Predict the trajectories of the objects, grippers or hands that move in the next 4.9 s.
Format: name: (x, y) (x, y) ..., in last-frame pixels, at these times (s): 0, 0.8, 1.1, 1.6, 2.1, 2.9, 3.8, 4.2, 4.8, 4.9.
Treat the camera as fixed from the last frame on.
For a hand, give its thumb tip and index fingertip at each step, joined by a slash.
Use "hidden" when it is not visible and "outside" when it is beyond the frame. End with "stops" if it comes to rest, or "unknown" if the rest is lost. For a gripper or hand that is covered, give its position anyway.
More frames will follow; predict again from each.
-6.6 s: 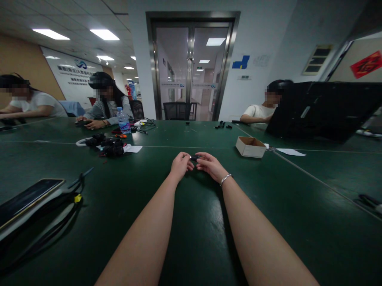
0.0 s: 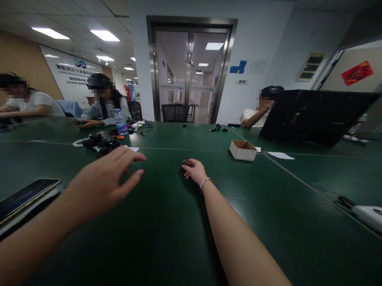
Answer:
left hand: (151, 171)/(153, 160) (183, 161)/(183, 159) (183, 160)/(183, 159) (183, 158)/(182, 161) (182, 158)/(182, 161) (182, 158)/(182, 163) (183, 159)/(183, 160) (184, 161)/(183, 159) (183, 158)/(182, 156) (182, 157)/(181, 157)
right hand: (182, 166)/(183, 163) (186, 164)/(185, 159) (190, 160)/(188, 156) (190, 161)/(189, 156) (190, 162)/(189, 155) (190, 162)/(189, 155) (189, 161)/(189, 156) stops

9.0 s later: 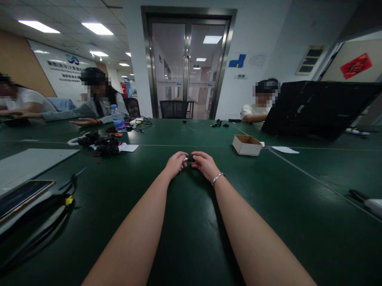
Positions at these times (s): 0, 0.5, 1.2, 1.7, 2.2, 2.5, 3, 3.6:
right hand: (193, 157)/(192, 154) (194, 157)/(192, 154) (194, 157)/(193, 154) (193, 158)/(193, 154) (194, 158)/(193, 154) (193, 157)/(193, 154) (193, 158)/(193, 154) (189, 166)/(187, 158)

